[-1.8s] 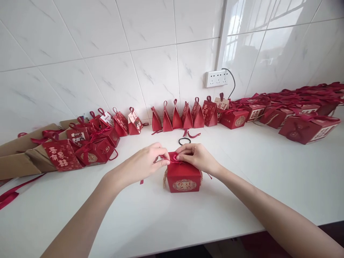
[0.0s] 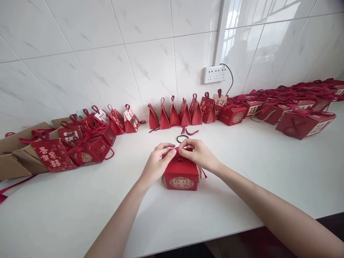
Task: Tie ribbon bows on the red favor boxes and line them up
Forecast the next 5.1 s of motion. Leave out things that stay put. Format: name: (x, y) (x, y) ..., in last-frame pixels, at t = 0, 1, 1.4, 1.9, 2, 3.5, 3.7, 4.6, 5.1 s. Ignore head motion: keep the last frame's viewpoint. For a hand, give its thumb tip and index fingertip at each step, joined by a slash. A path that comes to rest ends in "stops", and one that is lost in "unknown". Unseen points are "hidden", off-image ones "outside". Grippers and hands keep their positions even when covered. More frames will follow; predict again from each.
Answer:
left hand: (174, 149)/(179, 155) (173, 151)/(177, 160) (171, 152)/(175, 162) (173, 158)/(170, 165) (175, 158)/(172, 162) (170, 158)/(163, 168) (170, 162)/(166, 166) (171, 159)/(169, 161) (171, 164)/(170, 164)
right hand: (178, 150)/(179, 153) (179, 159)/(179, 159) (180, 157)/(179, 161) (187, 164)/(188, 166) (188, 165)/(187, 167) (200, 157)/(200, 166) (196, 160)/(196, 162) (194, 141)/(197, 150) (189, 145)/(204, 156)

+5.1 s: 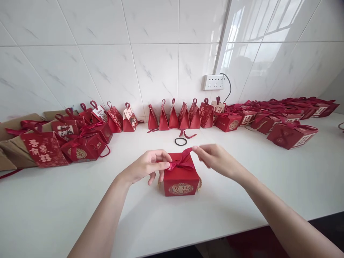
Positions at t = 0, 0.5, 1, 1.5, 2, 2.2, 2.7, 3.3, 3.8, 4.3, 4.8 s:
red favor box with gold emblem and gold cord handles: (181, 175) (179, 175) (180, 175) (180, 175) (180, 178) (178, 177) (177, 180) (173, 186) (176, 199) (183, 220) (193, 245)
left hand: (172, 164)/(170, 164) (173, 168)/(170, 166) (171, 166)/(169, 166) (171, 168)/(167, 167) (169, 169)/(164, 169) (164, 156)/(162, 154) (160, 174)/(149, 151) (159, 174)/(156, 179) (180, 204)/(179, 217) outside (177, 246)/(162, 219)
right hand: (190, 147)/(203, 159) (183, 168)/(201, 171) (184, 160)/(194, 169) (191, 159)/(199, 169) (195, 163)/(200, 173) (198, 161)/(192, 162) (203, 216)/(190, 193) (187, 163)/(192, 172) (185, 222)/(176, 166) (194, 242)/(199, 217) outside/(204, 222)

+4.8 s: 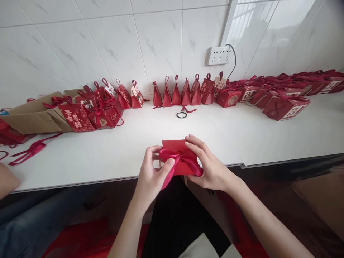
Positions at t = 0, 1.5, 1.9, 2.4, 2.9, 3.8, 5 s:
red favor box with gold emblem and gold cord handles: (180, 158) (188, 169) (188, 170) (189, 180) (192, 164) (193, 166) (198, 168)
left hand: (170, 156)/(162, 150) (171, 165)/(173, 175) (174, 164)/(173, 177) (179, 169)/(178, 169) (171, 178)/(167, 172) (190, 173)/(191, 174) (186, 165)/(183, 175)
right hand: (187, 173)/(185, 142) (205, 154)/(203, 167) (203, 158)/(202, 164) (187, 207)/(196, 151) (196, 179)/(205, 145) (198, 181)/(200, 149) (214, 161)/(213, 164)

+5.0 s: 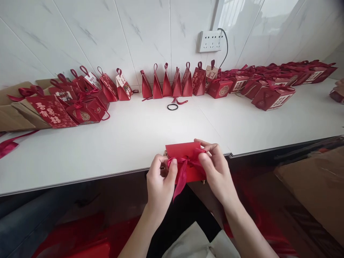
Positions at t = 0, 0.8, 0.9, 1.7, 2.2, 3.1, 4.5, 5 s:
red favor box with gold emblem and gold cord handles: (185, 162) (184, 160) (184, 160) (186, 158) (190, 161) (196, 161) hidden outside
left hand: (174, 159)/(171, 169) (166, 156)/(166, 160) (169, 158)/(167, 162) (194, 178)/(200, 179) (165, 155)/(166, 156) (195, 160)/(179, 139) outside outside
right hand: (201, 153)/(201, 157) (189, 182)/(203, 138) (189, 180)/(204, 139) (190, 180)/(209, 141) (198, 179)/(215, 142) (223, 158)/(222, 156) unknown

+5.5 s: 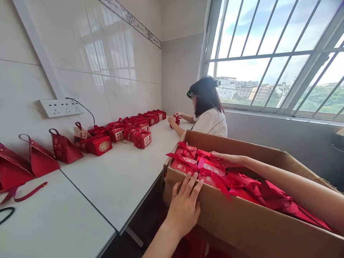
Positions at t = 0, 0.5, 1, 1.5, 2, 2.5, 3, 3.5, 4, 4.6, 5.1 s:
red favor box with white label and red cord handles: (142, 139) (142, 139) (142, 139) (108, 170) outside outside outside outside outside outside outside
left hand: (192, 201)/(202, 182) (102, 231)/(119, 223) outside outside outside outside unknown
right hand: (209, 152)/(205, 158) (181, 127)/(182, 130) (139, 147)/(144, 135) unknown

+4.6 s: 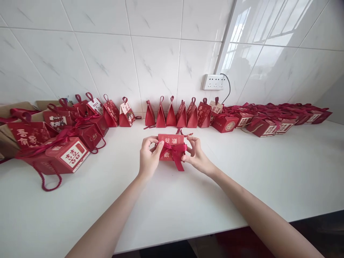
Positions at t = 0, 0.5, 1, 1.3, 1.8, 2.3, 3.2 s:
left hand: (163, 141)/(159, 144) (165, 143)/(161, 147) (166, 141)/(163, 148) (166, 142)/(163, 149) (164, 142)/(161, 148) (181, 159)/(181, 163) (178, 157)/(178, 162)
right hand: (182, 156)/(185, 139) (185, 142)/(190, 149) (189, 139)/(190, 147) (189, 139)/(189, 146) (179, 167)/(186, 130) (175, 162)/(190, 130) (177, 158)/(193, 129)

